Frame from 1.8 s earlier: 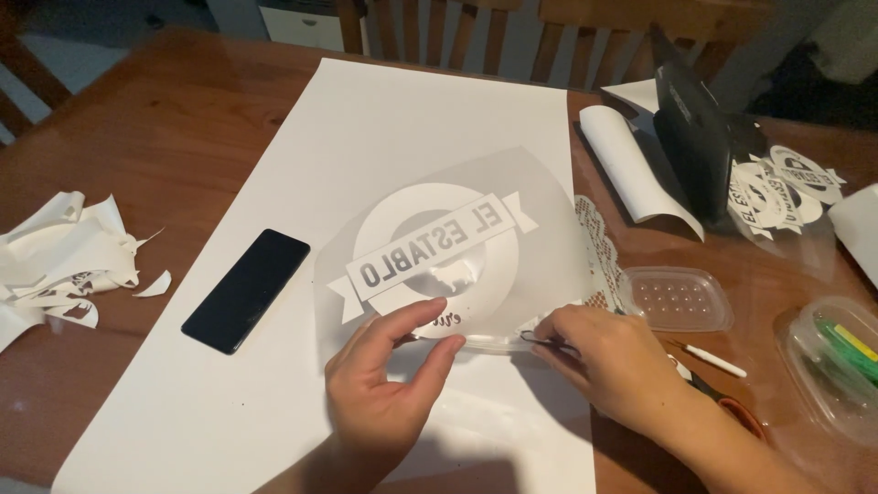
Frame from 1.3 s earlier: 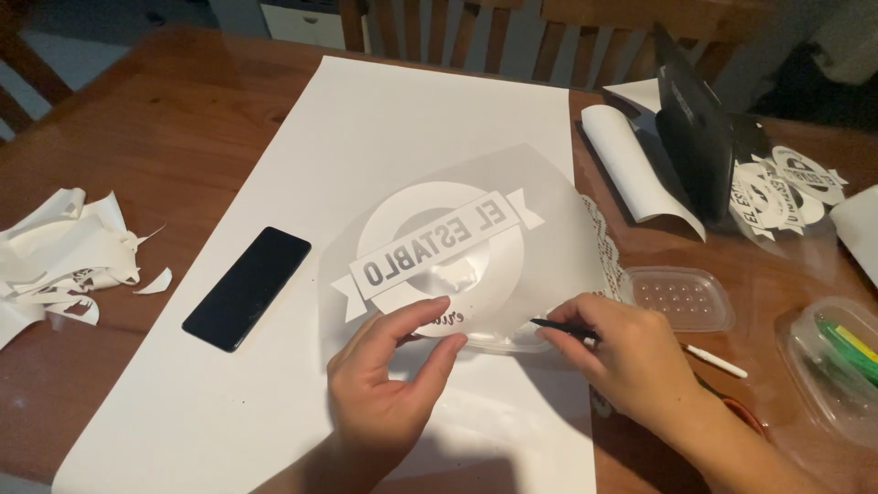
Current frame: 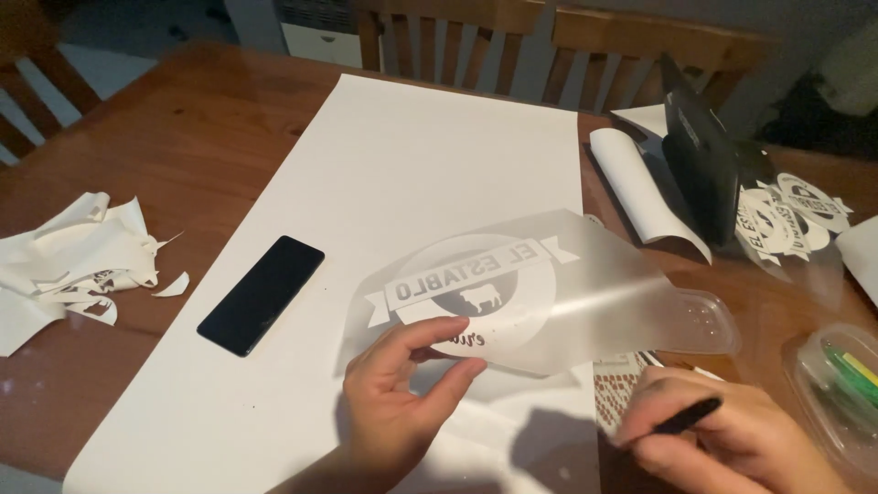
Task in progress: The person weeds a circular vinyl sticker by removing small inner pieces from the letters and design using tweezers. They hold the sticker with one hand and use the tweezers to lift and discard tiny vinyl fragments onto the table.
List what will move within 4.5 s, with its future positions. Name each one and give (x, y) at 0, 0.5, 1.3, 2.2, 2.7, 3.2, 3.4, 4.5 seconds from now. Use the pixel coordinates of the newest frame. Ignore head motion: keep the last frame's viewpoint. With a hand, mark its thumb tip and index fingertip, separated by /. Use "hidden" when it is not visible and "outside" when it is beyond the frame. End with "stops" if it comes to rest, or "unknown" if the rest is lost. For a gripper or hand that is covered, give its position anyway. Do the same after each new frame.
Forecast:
white El Establo vinyl sticker on clear sheet: (469, 285) (484, 298) (518, 297) (690, 276) (698, 271) (694, 270) (696, 267) (664, 278)
black tweezers: (675, 423) (724, 291) (775, 382) (799, 334) (786, 349) (756, 356) (750, 352) (774, 349)
left hand: (476, 363)/(460, 327) (478, 373)/(474, 339) (494, 378)/(477, 329) (633, 333)/(652, 286) (625, 333)/(643, 303) (622, 340)/(652, 311) (618, 340)/(646, 309) (624, 345)/(632, 309)
right hand: (641, 442)/(623, 443) (653, 311)/(710, 317) (829, 340)/(743, 364) (747, 343)/(758, 293) (727, 348)/(724, 319) (696, 352)/(695, 328) (701, 351)/(702, 331) (728, 355)/(716, 331)

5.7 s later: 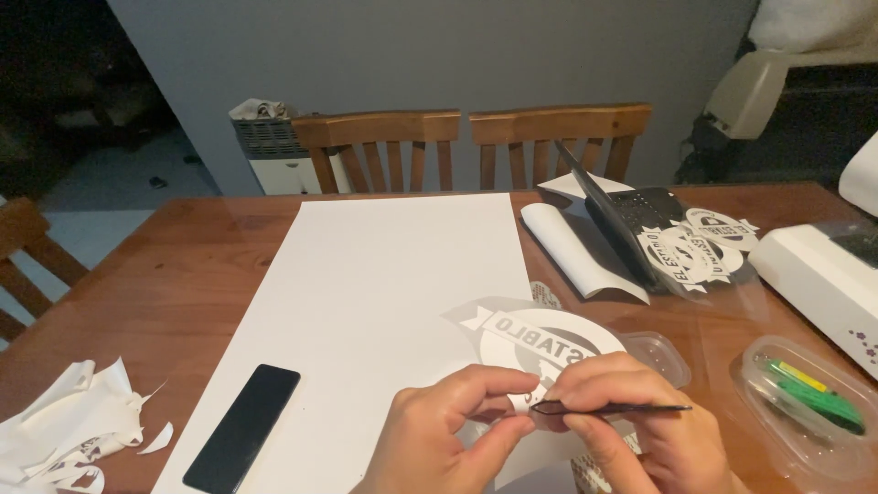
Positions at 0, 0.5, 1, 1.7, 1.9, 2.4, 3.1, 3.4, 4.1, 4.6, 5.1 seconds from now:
white El Establo vinyl sticker on clear sheet: (551, 351) (550, 353) (444, 272) (439, 271) (438, 270) (479, 300) (515, 318) (517, 318) (461, 277) (450, 274) (442, 270)
black tweezers: (612, 408) (631, 398) (531, 379) (534, 363) (527, 368) (580, 357) (582, 382) (581, 382) (526, 370) stops
left hand: (527, 423)/(532, 385) (529, 420)/(529, 384) (441, 335)/(439, 305) (440, 337)/(435, 307) (440, 337)/(436, 308) (471, 358)/(473, 330) (499, 376)/(506, 351) (501, 376)/(504, 350) (453, 346)/(452, 317) (443, 344)/(442, 315) (436, 341)/(435, 312)
right hand: (583, 415)/(572, 399) (596, 406)/(592, 392) (518, 393)/(514, 384) (519, 376)/(516, 371) (518, 378)/(511, 381) (561, 367)/(548, 352) (553, 386)/(549, 361) (554, 388)/(547, 365) (518, 382)/(509, 373) (508, 375)/(503, 369) (513, 379)/(500, 375)

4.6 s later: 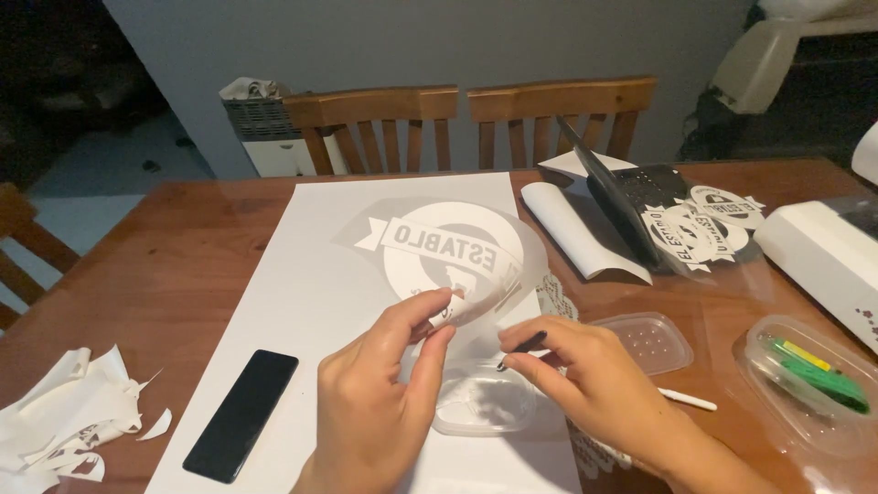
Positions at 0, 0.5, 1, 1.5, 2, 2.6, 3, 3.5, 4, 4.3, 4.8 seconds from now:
white El Establo vinyl sticker on clear sheet: (450, 255) (441, 251) (443, 252) (462, 274) (502, 305) (524, 325) (525, 323) (526, 322) (525, 322) (522, 322) (529, 328)
black tweezers: (523, 349) (524, 354) (532, 348) (552, 347) (602, 338) (610, 383) (601, 388) (614, 389) (623, 382) (624, 386) (636, 386)
left hand: (443, 329)/(441, 299) (436, 326)/(434, 296) (438, 327)/(436, 297) (450, 337)/(443, 305) (490, 355)/(480, 328) (512, 378)/(501, 354) (510, 379)/(505, 357) (516, 381)/(506, 356) (515, 380)/(506, 351) (513, 378)/(500, 343) (519, 388)/(503, 343)
right hand: (511, 360)/(505, 353) (516, 364)/(502, 359) (521, 359)/(507, 367) (553, 341)/(520, 356) (585, 363)/(588, 332) (575, 392)/(584, 367) (568, 394)/(569, 379) (588, 392)/(582, 383) (591, 384)/(594, 373) (589, 389)/(594, 378) (595, 384)/(607, 377)

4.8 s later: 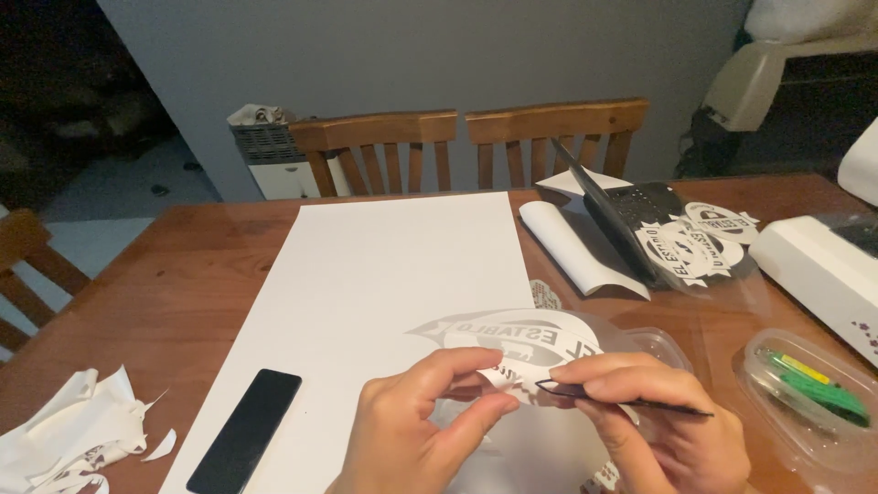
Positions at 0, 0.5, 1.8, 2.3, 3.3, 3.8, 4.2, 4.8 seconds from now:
white El Establo vinyl sticker on clear sheet: (521, 344) (526, 346) (385, 242) (456, 261) (536, 324) (539, 327) (541, 335) (542, 336)
black tweezers: (623, 399) (635, 390) (512, 399) (584, 384) (628, 405) (609, 433) stops
left hand: (512, 404)/(497, 360) (518, 412)/(496, 360) (349, 308)/(339, 280) (424, 346)/(400, 277) (510, 400)/(506, 361) (509, 402)/(514, 378) (514, 401)/(515, 381) (516, 405)/(513, 374)
right hand: (584, 398)/(594, 392) (599, 391)/(609, 383) (503, 418)/(505, 410) (579, 394)/(550, 400) (579, 415)/(580, 378) (557, 421)/(560, 402) (555, 432)/(559, 412) (564, 429)/(565, 418)

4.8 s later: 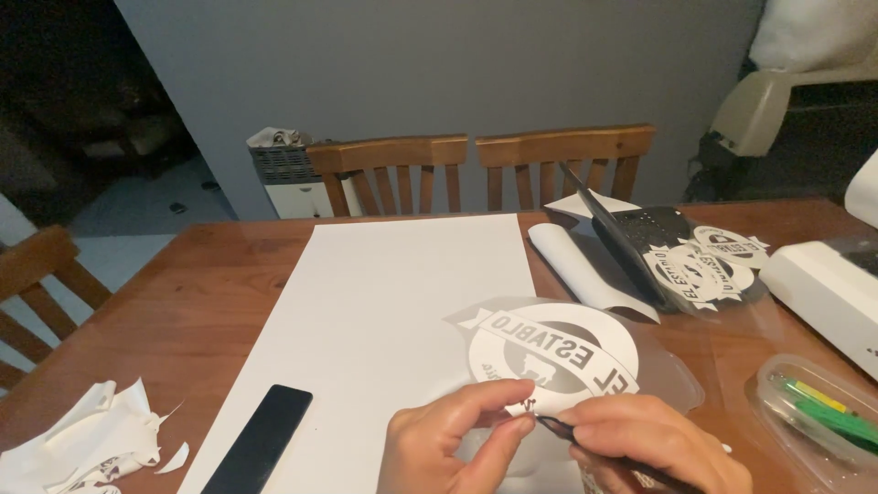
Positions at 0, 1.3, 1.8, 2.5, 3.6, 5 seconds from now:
white El Establo vinyl sticker on clear sheet: (553, 354) (552, 345) (569, 351) (577, 361) (582, 366) (410, 270)
black tweezers: (617, 456) (618, 455) (608, 461) (584, 465) (584, 467) (574, 410)
left hand: (527, 421)/(525, 390) (527, 421)/(522, 379) (522, 421)/(527, 380) (521, 414)/(523, 390) (521, 415)/(528, 389) (422, 350)/(384, 299)
right hand: (575, 446)/(576, 434) (572, 438)/(578, 436) (574, 462)/(563, 447) (563, 472)/(552, 451) (565, 482)/(550, 457) (548, 419)/(547, 393)

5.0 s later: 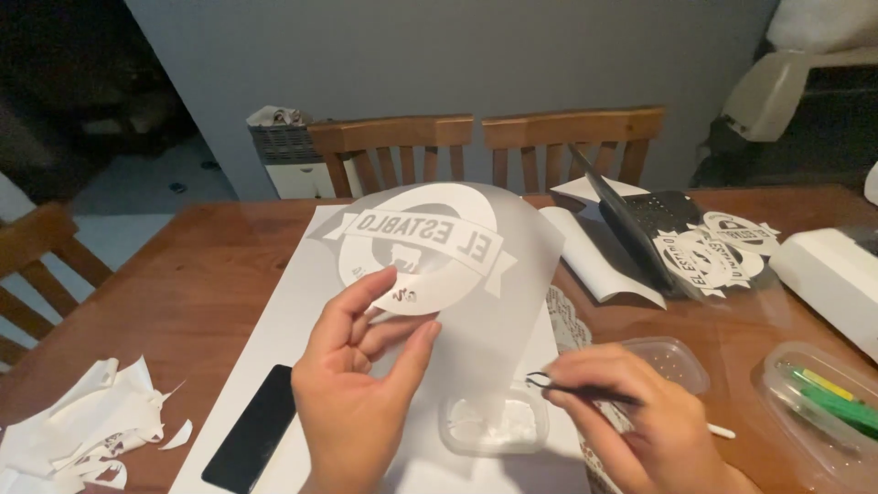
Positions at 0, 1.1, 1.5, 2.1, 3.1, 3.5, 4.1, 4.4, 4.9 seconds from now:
white El Establo vinyl sticker on clear sheet: (418, 247) (544, 315) (556, 330) (553, 334) (558, 340) (560, 340) (568, 325) (594, 330) (465, 247)
black tweezers: (584, 391) (628, 418) (639, 433) (632, 438) (638, 442) (639, 444) (671, 434) (680, 436) (639, 390)
left hand: (430, 329)/(391, 276) (528, 386)/(513, 351) (545, 398)/(527, 375) (542, 398)/(533, 379) (545, 399)/(542, 390) (545, 401)/(541, 389) (544, 407)/(532, 370) (545, 411)/(539, 371) (448, 328)/(422, 292)
right hand: (558, 399)/(557, 374) (608, 441)/(581, 400) (608, 435)/(602, 414) (595, 438)/(594, 415) (606, 446)/(601, 424) (627, 459)/(599, 431) (626, 423)/(626, 410) (651, 442)/(633, 415) (605, 395)/(615, 383)

